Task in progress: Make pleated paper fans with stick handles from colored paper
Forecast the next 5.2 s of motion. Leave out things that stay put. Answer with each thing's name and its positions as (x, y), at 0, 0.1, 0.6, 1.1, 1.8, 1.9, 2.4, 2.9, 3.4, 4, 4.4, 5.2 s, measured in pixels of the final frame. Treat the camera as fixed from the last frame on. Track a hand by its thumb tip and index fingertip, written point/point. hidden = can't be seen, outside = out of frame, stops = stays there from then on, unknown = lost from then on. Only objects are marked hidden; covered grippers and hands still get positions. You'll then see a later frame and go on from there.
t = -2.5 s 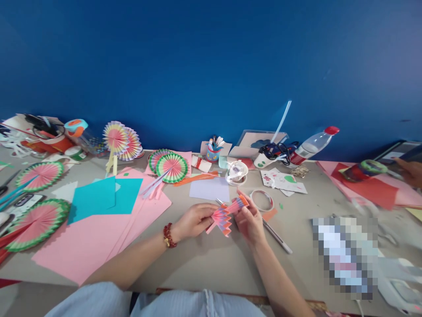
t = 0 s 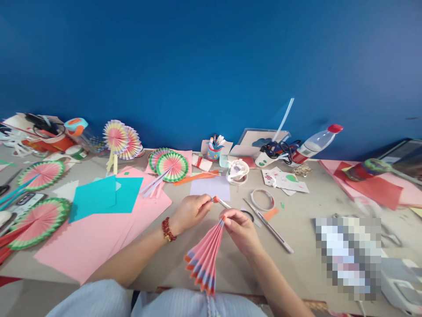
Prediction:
pink pleated paper with purple and orange edges: (208, 251) (205, 235) (208, 232) (211, 233) (211, 233) (211, 233) (210, 235) (208, 239) (207, 239) (214, 229) (225, 220) (220, 234)
left hand: (212, 204)/(210, 210) (214, 207)/(212, 214) (215, 213)/(216, 219) (217, 214)/(219, 220) (216, 213)/(219, 219) (216, 213)/(219, 218) (218, 217)/(216, 219) (218, 219)/(216, 223) (218, 220)/(222, 223) (225, 229)/(221, 220) (230, 244)/(224, 213) (206, 228)/(217, 225)
right hand: (224, 217)/(223, 217) (223, 216)/(222, 215) (224, 214)/(224, 214) (225, 214)/(227, 214) (226, 211)/(227, 213) (227, 211)/(227, 213) (226, 209)/(226, 213) (226, 210)/(227, 213) (224, 217)/(224, 215) (227, 218)/(230, 219) (245, 215)/(243, 214) (241, 216)/(238, 215)

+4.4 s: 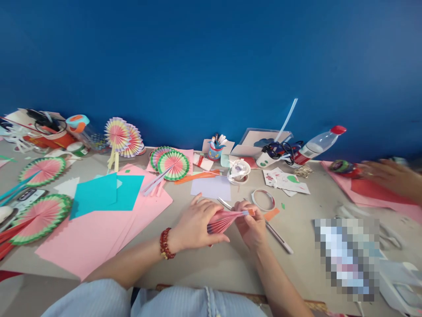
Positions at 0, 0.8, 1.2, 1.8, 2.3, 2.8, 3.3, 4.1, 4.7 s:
pink pleated paper with purple and orange edges: (226, 219) (221, 233) (223, 233) (227, 229) (228, 228) (226, 222) (228, 213) stops
left hand: (231, 243)/(225, 212) (207, 228)/(218, 224) (203, 232)/(208, 231) (214, 236)/(223, 218) (212, 232)/(219, 226) (222, 244)/(217, 232) (219, 231)/(219, 229) (223, 225)/(221, 222) (221, 217)/(220, 210)
right hand: (246, 215)/(244, 214) (242, 216)/(240, 215) (241, 214)/(238, 214) (240, 208)/(242, 210) (243, 206)/(244, 209) (241, 206)/(242, 207) (240, 206)/(241, 207) (244, 207)/(245, 207) (244, 208)/(246, 208)

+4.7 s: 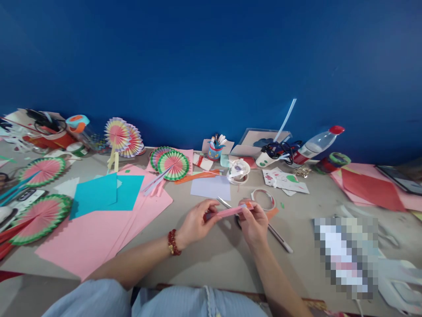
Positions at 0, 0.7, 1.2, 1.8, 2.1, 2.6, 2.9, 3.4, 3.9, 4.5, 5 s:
pink pleated paper with purple and orange edges: (229, 212) (230, 214) (225, 215) (225, 214) (227, 215) (236, 216) (237, 216) (229, 214) (237, 212) (237, 212) (231, 213)
left hand: (221, 217)/(220, 210) (222, 219)/(223, 220) (226, 216)/(224, 224) (223, 216)/(222, 222) (222, 213)/(223, 221) (225, 227)/(227, 221) (227, 225)/(229, 220) (230, 230)/(222, 222) (222, 219)/(220, 222) (223, 223)/(223, 212) (221, 218)/(221, 223)
right hand: (244, 207)/(246, 207) (242, 208)/(244, 210) (233, 210)/(233, 209) (227, 212)/(229, 210) (229, 212)/(230, 213) (241, 214)/(241, 216) (241, 214)/(242, 216) (229, 212)/(231, 211) (236, 210)/(239, 209) (238, 208)/(242, 207) (230, 213)/(232, 213)

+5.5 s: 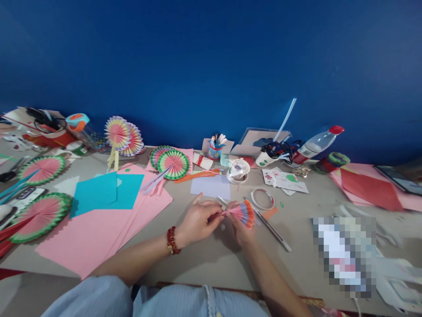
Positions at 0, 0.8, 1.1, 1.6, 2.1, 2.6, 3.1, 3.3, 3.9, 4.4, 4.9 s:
pink pleated paper with purple and orange edges: (229, 212) (238, 208) (230, 211) (228, 212) (229, 214) (226, 215) (221, 217) (222, 217) (224, 213) (228, 213) (231, 211)
left hand: (222, 217)/(223, 220) (220, 215)/(220, 220) (224, 220)/(225, 210) (221, 217)/(220, 220) (222, 218)/(220, 221) (223, 220)/(220, 220) (224, 217)/(220, 224) (225, 217)/(221, 225) (222, 216)/(219, 222) (224, 217)/(221, 219) (220, 214)/(219, 218)
right hand: (228, 211)/(230, 212) (239, 205)/(246, 204) (227, 211)/(230, 210) (233, 215)/(232, 206) (241, 208)/(238, 212) (238, 210)/(235, 213) (229, 215)/(228, 213) (229, 214)/(232, 218) (227, 214)/(228, 204) (231, 211)/(232, 214) (234, 209)/(234, 208)

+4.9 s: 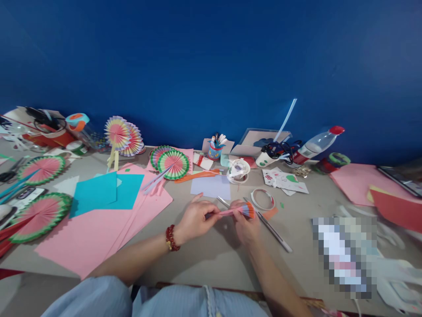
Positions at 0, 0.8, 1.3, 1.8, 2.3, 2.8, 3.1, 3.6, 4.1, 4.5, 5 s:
pink pleated paper with purple and orange edges: (231, 211) (236, 209) (238, 209) (239, 210) (233, 213) (225, 217) (221, 217) (216, 224) (213, 222) stops
left hand: (221, 214)/(220, 218) (221, 214)/(220, 213) (219, 211)/(218, 214) (220, 212)/(219, 213) (225, 222)/(225, 211) (216, 223)/(212, 227) (217, 225)/(214, 231) (216, 224)/(213, 231) (213, 220)/(210, 228) stops
right hand: (234, 210)/(234, 209) (233, 209)/(235, 211) (236, 207)/(238, 209) (239, 206)/(240, 209) (228, 214)/(229, 214) (221, 220)/(222, 217) (218, 219)/(220, 220) (216, 222)/(217, 221) stops

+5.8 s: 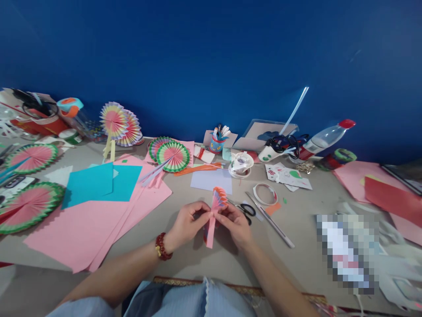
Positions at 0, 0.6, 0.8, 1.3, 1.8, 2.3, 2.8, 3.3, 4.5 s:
pink pleated paper with purple and orange edges: (214, 215) (214, 215) (214, 215) (214, 215) (215, 216) (217, 219) (218, 223) stops

